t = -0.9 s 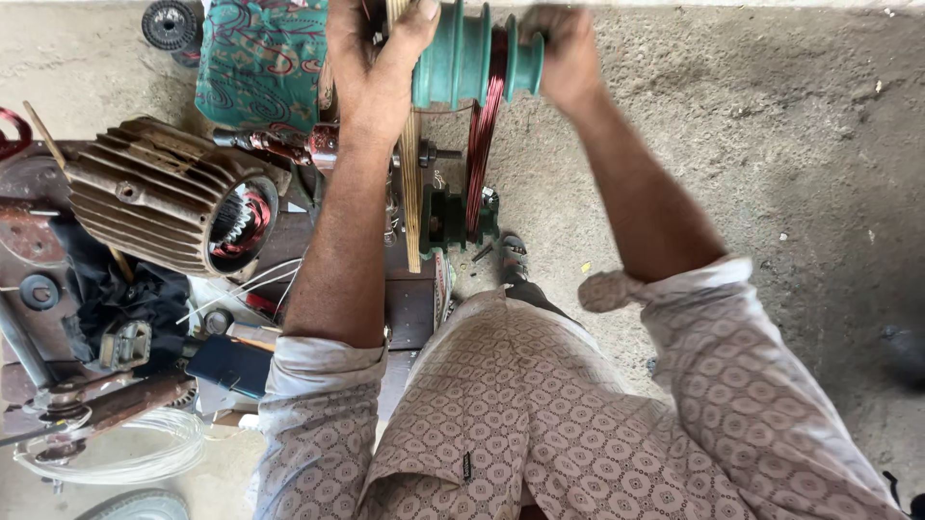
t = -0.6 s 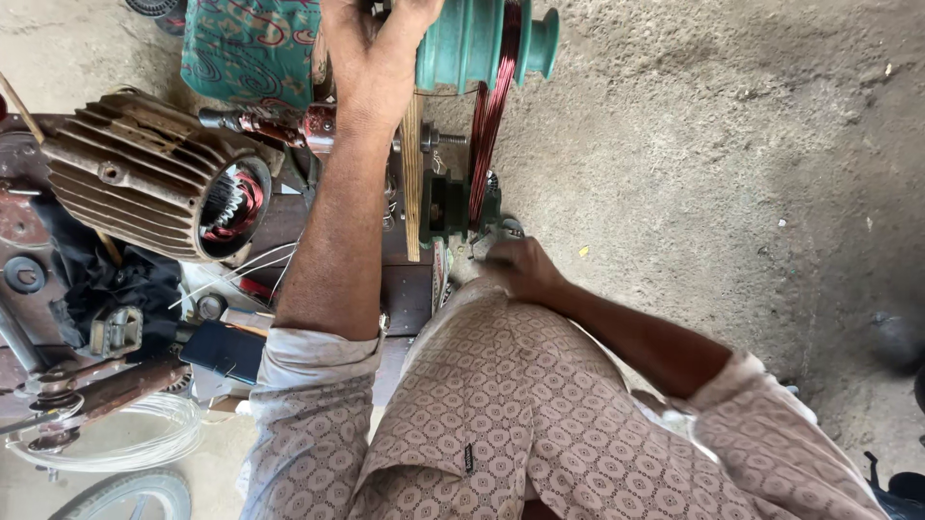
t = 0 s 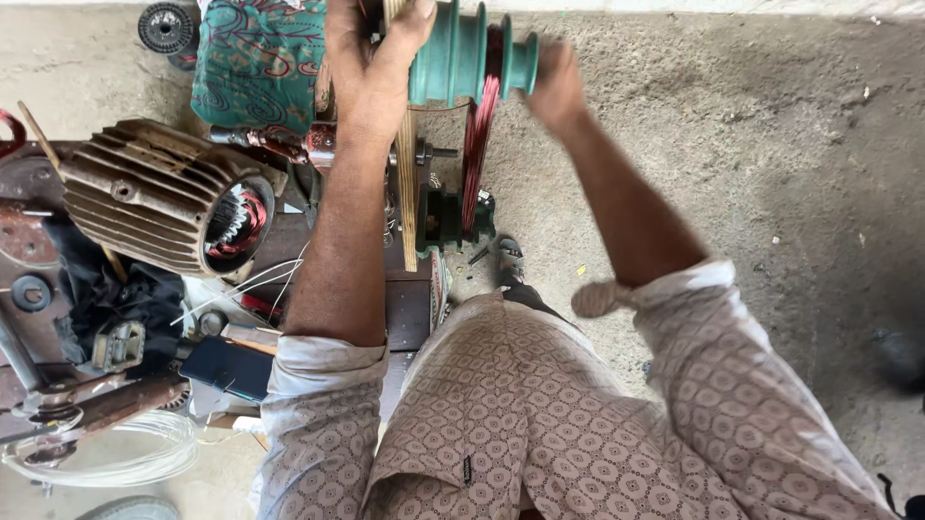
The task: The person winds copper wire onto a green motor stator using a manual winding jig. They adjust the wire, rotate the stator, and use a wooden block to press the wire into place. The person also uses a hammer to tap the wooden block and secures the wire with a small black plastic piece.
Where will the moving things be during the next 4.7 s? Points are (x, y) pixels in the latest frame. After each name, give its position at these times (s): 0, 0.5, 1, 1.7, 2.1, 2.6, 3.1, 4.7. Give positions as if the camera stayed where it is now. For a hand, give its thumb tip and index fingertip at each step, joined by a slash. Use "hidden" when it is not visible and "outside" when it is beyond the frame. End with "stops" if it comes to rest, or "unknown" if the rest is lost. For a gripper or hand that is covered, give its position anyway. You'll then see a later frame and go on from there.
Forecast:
left hand: (421, 18)/outside (421, 13)/outside (430, 2)/outside (431, 0)/outside outside outside outside outside
right hand: (506, 72)/(509, 73) (482, 255)/(493, 259) (493, 120)/(501, 128) (520, 97)/(542, 94) (481, 132)/(487, 148) (479, 225)/(506, 223) (489, 116)/(489, 119) (519, 61)/(551, 71)

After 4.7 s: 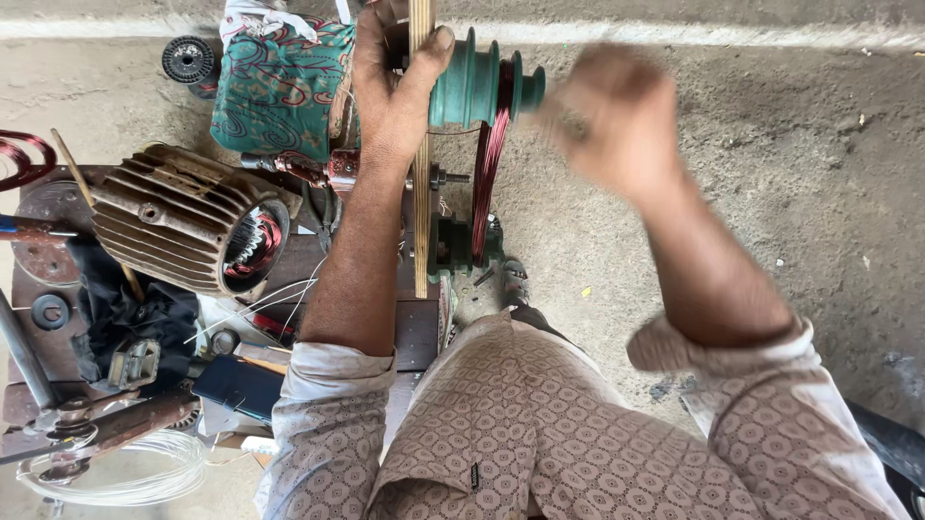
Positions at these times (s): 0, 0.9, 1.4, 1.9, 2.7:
left hand: (443, 42)/(415, 10) (442, 41)/(418, 12) (443, 54)/(429, 39) (441, 44)/(417, 14) (439, 46)/(419, 24)
right hand: (529, 103)/(559, 111) (532, 86)/(569, 84) (476, 291)/(485, 301) (518, 42)/(516, 49) unknown

